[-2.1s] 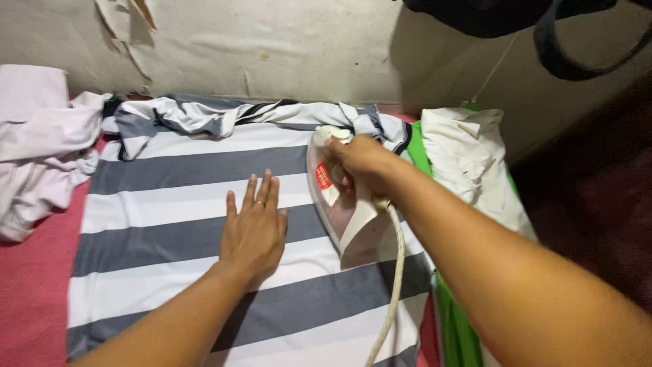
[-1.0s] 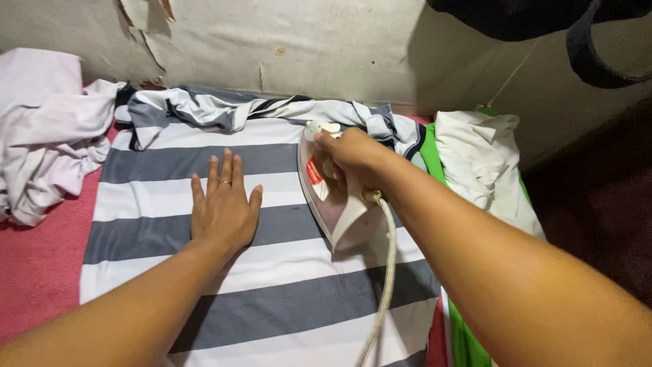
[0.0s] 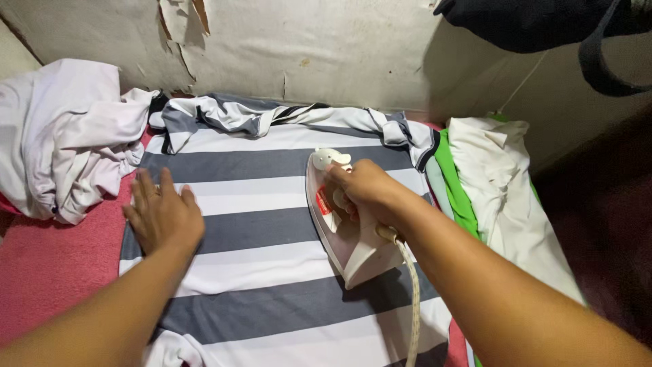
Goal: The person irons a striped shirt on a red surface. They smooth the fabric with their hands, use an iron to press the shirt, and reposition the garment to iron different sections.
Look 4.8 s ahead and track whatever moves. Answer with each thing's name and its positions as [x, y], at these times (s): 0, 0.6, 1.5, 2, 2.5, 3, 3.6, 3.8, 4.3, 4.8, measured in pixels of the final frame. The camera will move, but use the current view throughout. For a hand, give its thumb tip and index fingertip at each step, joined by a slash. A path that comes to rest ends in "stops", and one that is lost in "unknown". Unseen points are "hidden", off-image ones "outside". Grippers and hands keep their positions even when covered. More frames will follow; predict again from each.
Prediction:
white and pink clothes iron: [351, 219] [327, 213] [246, 211] [330, 200] [358, 226] [355, 235] [370, 232] [394, 216] [397, 233] [334, 211]
left hand: [188, 189]/[163, 168] [146, 172]/[133, 161] [143, 191]/[141, 173] [140, 190]/[138, 171] [240, 206]/[219, 175] [239, 207]/[217, 177] [239, 208]/[217, 178] [239, 208]/[216, 178] [238, 208]/[216, 178] [219, 198]/[195, 172]
right hand: [327, 165]/[341, 197] [300, 156]/[313, 189] [206, 163]/[235, 177] [314, 159]/[328, 171] [346, 167]/[355, 203] [339, 175]/[349, 211] [357, 180]/[366, 210] [385, 165]/[391, 194] [389, 177]/[395, 207] [317, 156]/[329, 188]

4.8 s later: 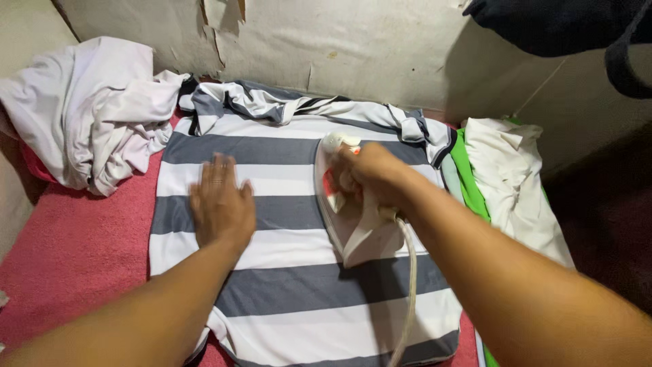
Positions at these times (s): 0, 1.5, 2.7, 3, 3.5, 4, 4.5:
white and pink clothes iron: [354, 200] [251, 202] [392, 228] [396, 195] [428, 196] [441, 207] [426, 204]
left hand: [246, 182]/[224, 156] [160, 177]/[146, 180] [253, 194]/[233, 164] stops
right hand: [341, 147]/[350, 177] [249, 195]/[224, 156] [385, 171]/[393, 205] [394, 145]/[402, 178] [427, 149]/[423, 168] [440, 160]/[444, 182] [418, 157]/[425, 179]

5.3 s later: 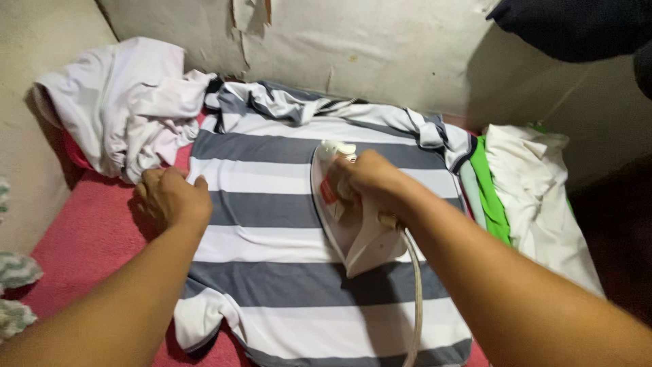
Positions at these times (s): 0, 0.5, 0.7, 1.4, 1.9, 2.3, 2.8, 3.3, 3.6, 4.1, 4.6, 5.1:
white and pink clothes iron: [354, 209] [295, 208] [276, 200] [270, 213] [286, 216] [274, 192] [256, 215] [299, 214] [325, 211] [339, 201] [381, 197] [421, 203]
left hand: [200, 182]/[182, 177] [188, 176]/[180, 181] [180, 172]/[175, 176] [178, 175]/[171, 178] [195, 153]/[203, 146] [198, 179]/[200, 152] [191, 187]/[189, 158] [187, 187]/[181, 158] [233, 176]/[227, 148] [261, 185]/[232, 157] stops
right hand: [337, 155]/[350, 184] [268, 157]/[289, 181] [259, 165]/[265, 172] [258, 194]/[253, 174] [262, 165]/[283, 193] [244, 144]/[268, 172] [240, 199]/[236, 186] [287, 187]/[288, 175] [307, 158]/[323, 184] [327, 163]/[341, 186] [375, 147]/[381, 179] [421, 153]/[419, 178]

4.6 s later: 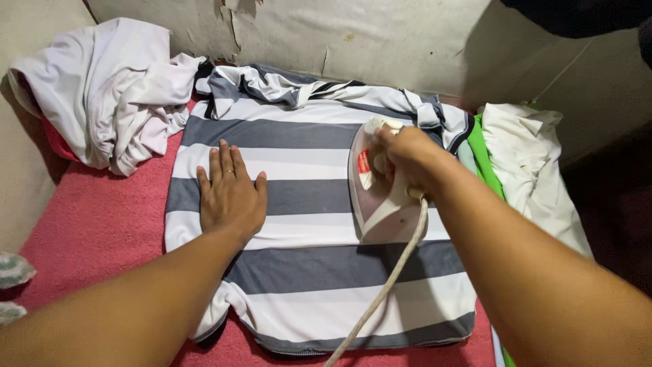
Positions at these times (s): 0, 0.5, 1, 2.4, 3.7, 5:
white and pink clothes iron: [385, 183] [425, 188] [455, 192] [418, 204] [392, 218] [275, 190]
left hand: [261, 175]/[229, 147] [260, 175]/[230, 147] [261, 175]/[229, 147] [254, 176]/[227, 150] [319, 180]/[304, 150] [164, 189]/[155, 191]
right hand: [378, 132]/[385, 165] [424, 136]/[422, 163] [458, 142]/[454, 165] [411, 156]/[416, 184] [382, 165]/[391, 195] [238, 147]/[257, 157]

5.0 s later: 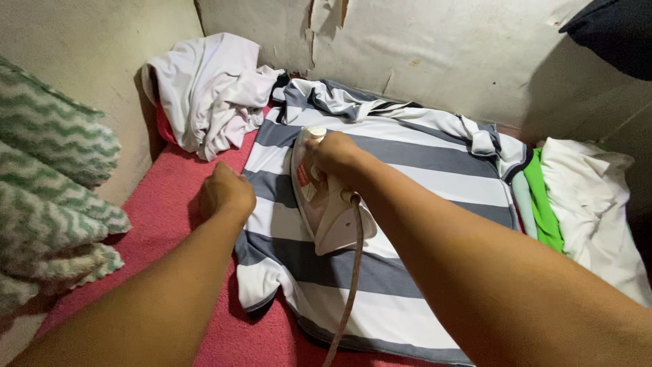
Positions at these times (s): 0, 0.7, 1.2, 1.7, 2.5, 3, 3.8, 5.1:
white and pink clothes iron: [328, 194] [313, 184] [183, 94] [181, 136] [166, 142] stops
gray and white striped shirt: [377, 214] [377, 214] [377, 214] [377, 214] [377, 214] [405, 216] [412, 236] [411, 296]
left hand: [240, 174]/[232, 175] [220, 169]/[219, 174] [111, 139]/[119, 147] [234, 181]/[228, 198] [296, 169]/[260, 154] [305, 157]/[285, 159] [341, 193]/[338, 197] [339, 323]/[330, 298]
right hand: [306, 148]/[320, 160] [287, 152]/[298, 153] [173, 137]/[175, 118] [201, 202]/[198, 187] [491, 207]/[501, 194] [492, 207]/[507, 205] [481, 224]/[476, 231] [464, 350]/[470, 354]

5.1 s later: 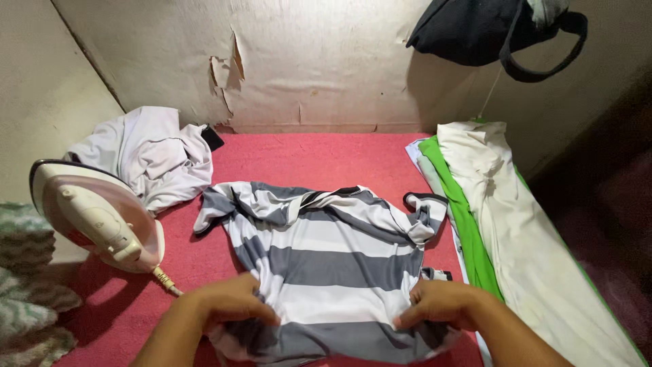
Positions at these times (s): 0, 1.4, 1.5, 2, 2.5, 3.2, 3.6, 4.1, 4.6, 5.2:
gray and white striped shirt: [331, 277] [333, 280] [333, 280] [329, 255] [320, 232] [333, 214] [334, 209] [331, 210] [335, 213] [332, 217]
left hand: [275, 320]/[272, 306] [262, 276]/[253, 258] [268, 231]/[264, 209] [262, 179]/[262, 174] [244, 135]/[241, 122] [318, 132]/[313, 135] [305, 126]/[297, 122] [293, 139]/[276, 132] [278, 144]/[262, 141] [303, 137]/[301, 135]
right hand: [398, 314]/[408, 317] [407, 270]/[408, 270] [392, 221]/[394, 220] [374, 185]/[378, 184] [378, 135]/[381, 130] [399, 166]/[403, 169] [403, 126]/[414, 126] [411, 172]/[422, 164] [416, 180]/[423, 170] [404, 149]/[410, 142]

